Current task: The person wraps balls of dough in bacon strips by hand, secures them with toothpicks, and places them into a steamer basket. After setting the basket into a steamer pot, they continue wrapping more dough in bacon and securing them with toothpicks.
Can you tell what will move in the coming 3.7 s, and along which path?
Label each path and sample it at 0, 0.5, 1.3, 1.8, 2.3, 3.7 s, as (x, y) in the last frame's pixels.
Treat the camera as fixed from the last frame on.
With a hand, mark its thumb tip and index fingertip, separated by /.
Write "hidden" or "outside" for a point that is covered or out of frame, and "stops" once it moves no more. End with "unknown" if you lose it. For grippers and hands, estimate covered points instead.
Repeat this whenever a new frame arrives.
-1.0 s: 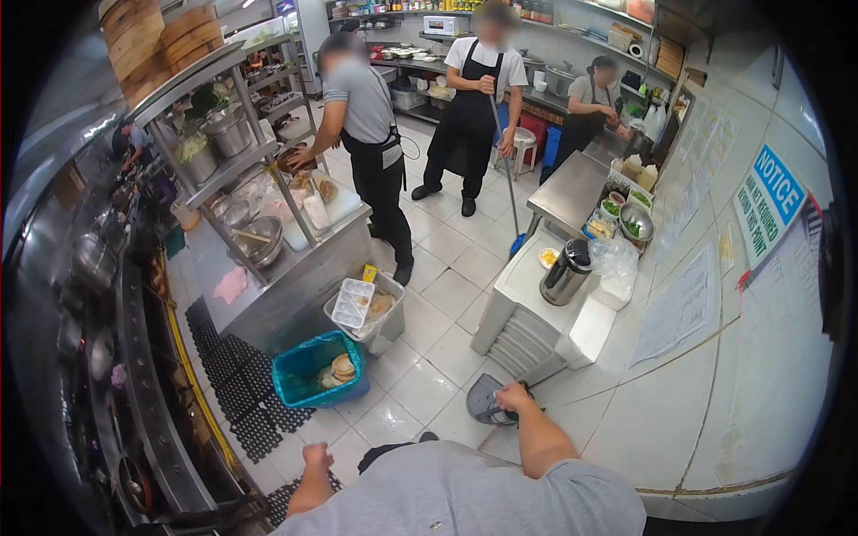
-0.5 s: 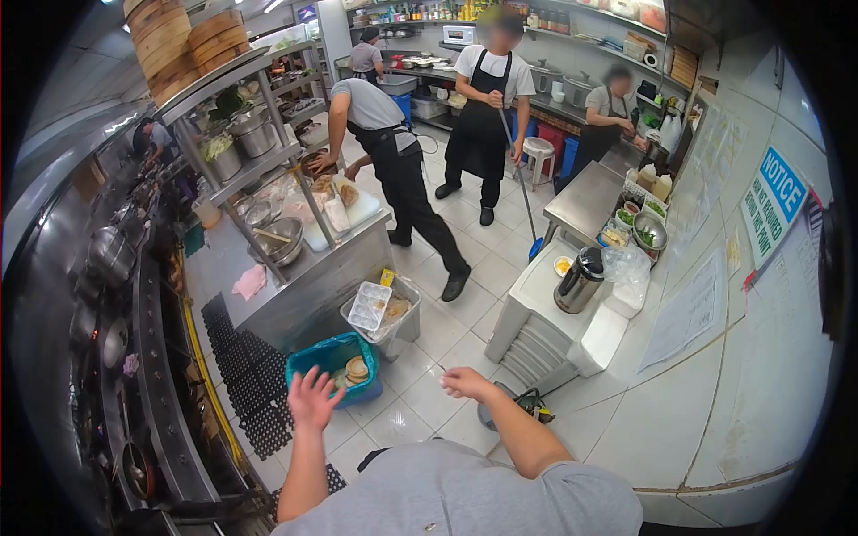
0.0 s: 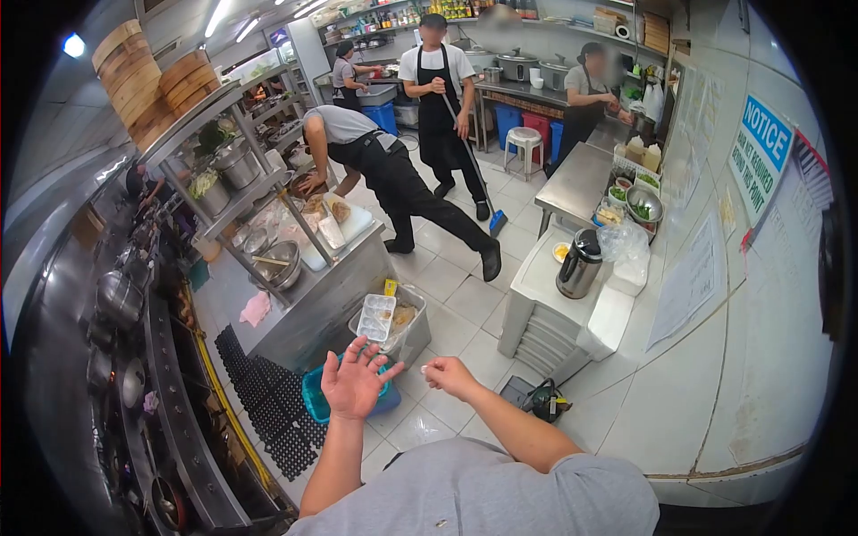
left hand: (331, 352)/(363, 338) (341, 377)/(351, 379) (324, 380)/(325, 378) (320, 411)/(321, 415) (264, 398)/(267, 402) (344, 511)/(348, 516)
right hand: (422, 369)/(423, 376) (504, 401)/(506, 407) (507, 399)/(509, 403) (515, 393)/(516, 397) (503, 374)/(504, 377) (507, 395)/(509, 399)

